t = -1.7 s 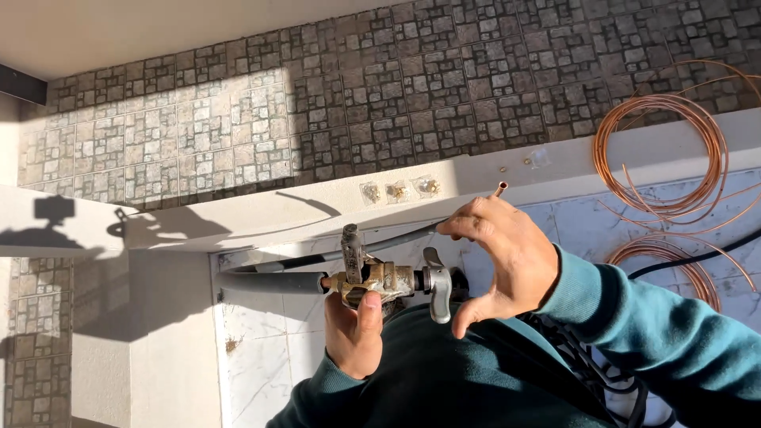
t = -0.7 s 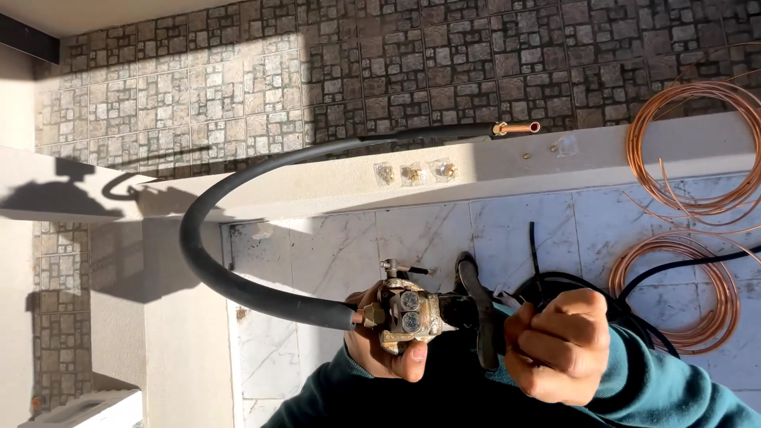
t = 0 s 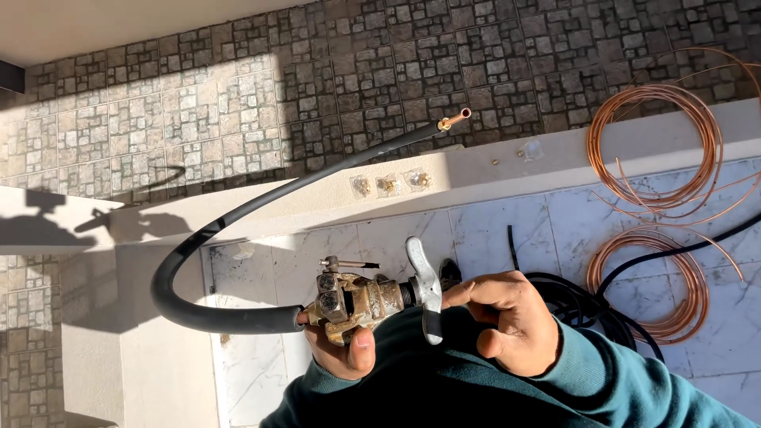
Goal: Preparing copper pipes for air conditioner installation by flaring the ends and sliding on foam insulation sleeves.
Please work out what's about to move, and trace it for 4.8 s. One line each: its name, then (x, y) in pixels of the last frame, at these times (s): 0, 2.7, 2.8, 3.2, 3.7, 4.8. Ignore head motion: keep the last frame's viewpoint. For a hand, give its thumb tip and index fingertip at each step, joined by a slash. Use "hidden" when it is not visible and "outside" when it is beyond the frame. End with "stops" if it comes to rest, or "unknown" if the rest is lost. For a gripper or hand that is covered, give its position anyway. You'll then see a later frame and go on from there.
copper pipe with black foam sleeve: (194, 241) (134, 354) (138, 340) (160, 282) (132, 257) (102, 237)
brass flaring tool with silver handle: (375, 300) (335, 311) (340, 306) (335, 294) (368, 308) (368, 331)
steel flaring clamp bar: (329, 295) (307, 304) (306, 304) (305, 289) (345, 317) (347, 360)
left hand: (359, 333)/(325, 294) (338, 332)/(329, 297) (341, 333)/(333, 302) (343, 322)/(331, 289) (365, 341)/(354, 296) (359, 358)/(317, 305)
right hand: (459, 346)/(440, 308) (402, 299)/(389, 317) (395, 296)/(395, 302) (454, 290)/(387, 280) (514, 330)/(416, 326) (424, 342)/(404, 308)

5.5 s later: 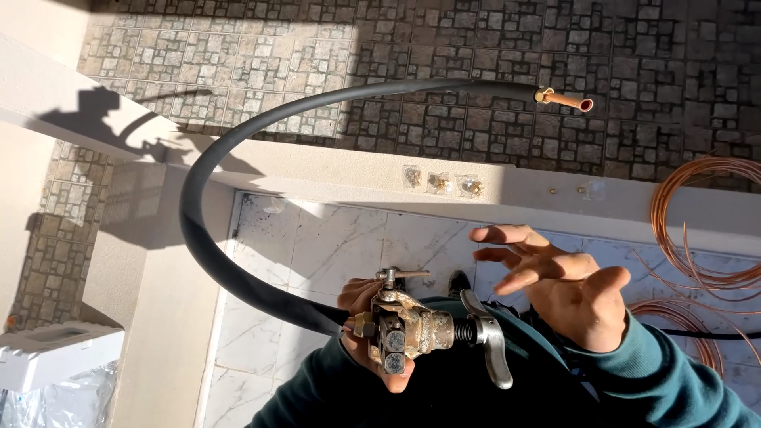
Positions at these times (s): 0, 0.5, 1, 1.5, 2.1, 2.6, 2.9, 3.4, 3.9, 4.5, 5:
copper pipe with black foam sleeve: (214, 155) (287, 176) (364, 210) (322, 188) (329, 178) (339, 184) (331, 177) (322, 190) (295, 246) (282, 273) (294, 278)
brass flaring tool with silver handle: (428, 331) (464, 355) (425, 325) (471, 354) (479, 355) (487, 349) (488, 352) (474, 346) (463, 302) (464, 297) (438, 288)
steel flaring clamp bar: (394, 345) (430, 340) (389, 289) (445, 341) (436, 355) (445, 338) (440, 351) (432, 336) (405, 278) (433, 270) (415, 266)
left hand: (404, 399)/(397, 319) (423, 384)/(431, 319) (373, 334)/(407, 287) (432, 378)/(446, 325) (423, 387)/(430, 315) (433, 376)/(435, 304) (417, 381)/(413, 309) (426, 373)/(423, 300) (405, 320)/(399, 252) (403, 300)/(422, 281) (399, 290)/(399, 269)
right hand: (578, 301)/(484, 285) (433, 277)/(436, 301) (431, 254)/(441, 295) (548, 267)/(464, 263) (568, 257)/(451, 271) (559, 260)/(442, 241) (590, 258)/(458, 261) (603, 284)/(488, 312) (470, 341)/(452, 280) (477, 314)/(454, 280) (465, 295)/(445, 275)

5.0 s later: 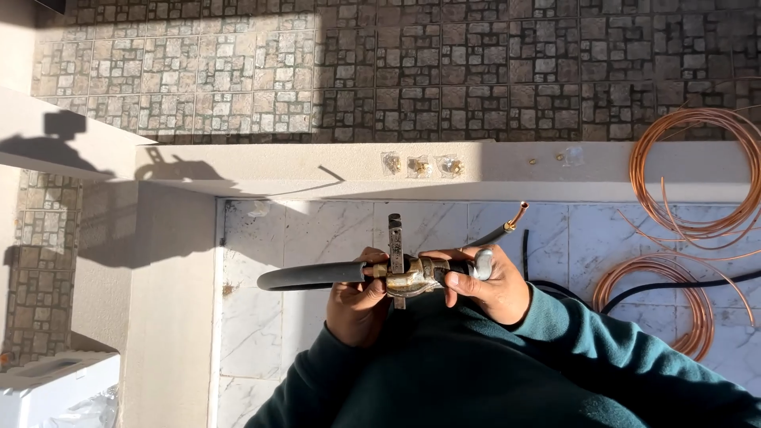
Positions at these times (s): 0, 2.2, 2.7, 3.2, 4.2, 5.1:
copper pipe with black foam sleeve: (274, 283) hidden hidden (300, 208) (230, 250) (195, 266)
brass flaring tool with silver handle: (419, 275) (488, 157) stops
steel flaring clamp bar: (396, 256) hidden hidden (389, 239) (300, 282) (366, 178)
right hand: (448, 278)/(427, 260) (492, 159)/(491, 149) (498, 164)/(505, 145) (414, 191)/(398, 195) (298, 259)/(324, 248) (352, 156)/(356, 160)

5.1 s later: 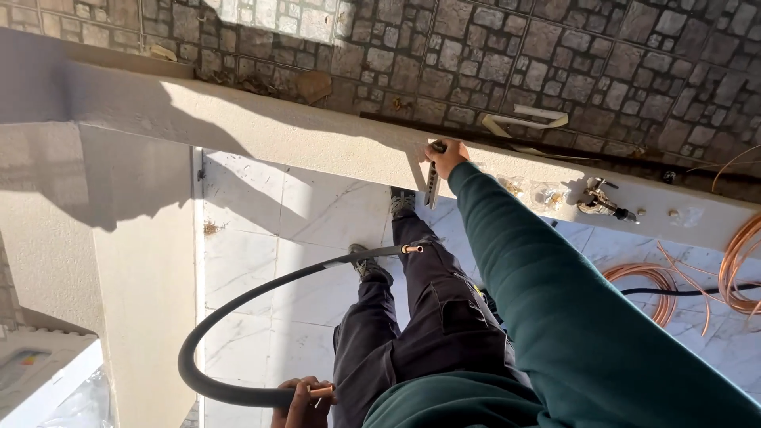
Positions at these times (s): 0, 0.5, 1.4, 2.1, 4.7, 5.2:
copper pipe with black foam sleeve: (220, 314) (221, 319) outside outside outside outside
left hand: (299, 382)/(303, 383) (255, 370)/(280, 362) outside outside outside outside
right hand: (423, 146)/(426, 149) (455, 199)/(446, 206) outside outside unknown

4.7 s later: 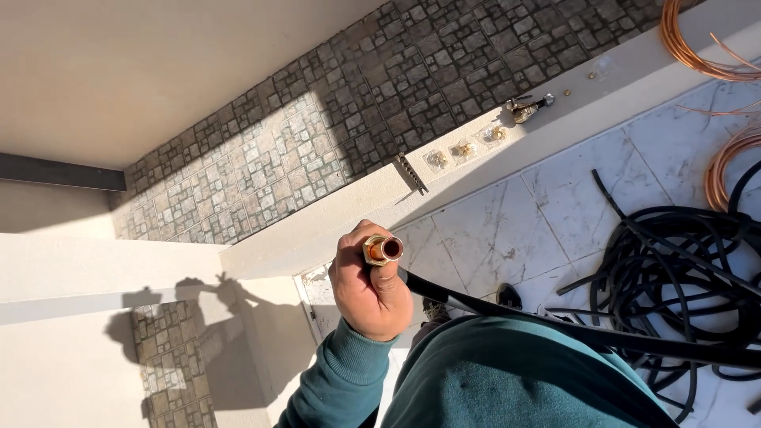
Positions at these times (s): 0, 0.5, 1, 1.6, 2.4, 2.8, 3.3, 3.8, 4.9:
copper pipe with black foam sleeve: (559, 326) (554, 339) (583, 324) (669, 324) (708, 309) (715, 316) (675, 296) (673, 299) (584, 315)
left hand: (392, 262)/(387, 244) (373, 256)/(375, 245) (397, 267)/(386, 249) (417, 283)/(394, 249) (437, 293)/(413, 266) (438, 292)/(414, 261) (435, 287)/(409, 254) (437, 292)/(418, 254) (419, 307)/(401, 277)

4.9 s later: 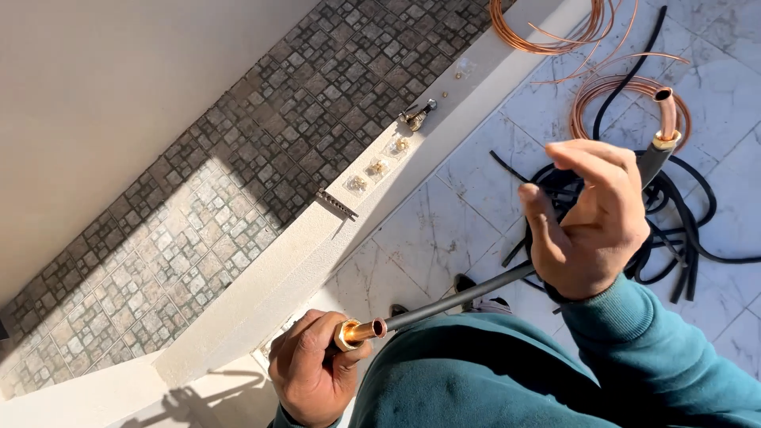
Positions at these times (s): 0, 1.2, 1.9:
copper pipe with black foam sleeve: (505, 278) (385, 316) (243, 329)
left hand: (364, 333)/(339, 310) (287, 356)/(261, 340) (216, 323)/(239, 321)
right hand: (529, 190)/(567, 164) (465, 235)/(471, 248) (376, 180)/(378, 197)

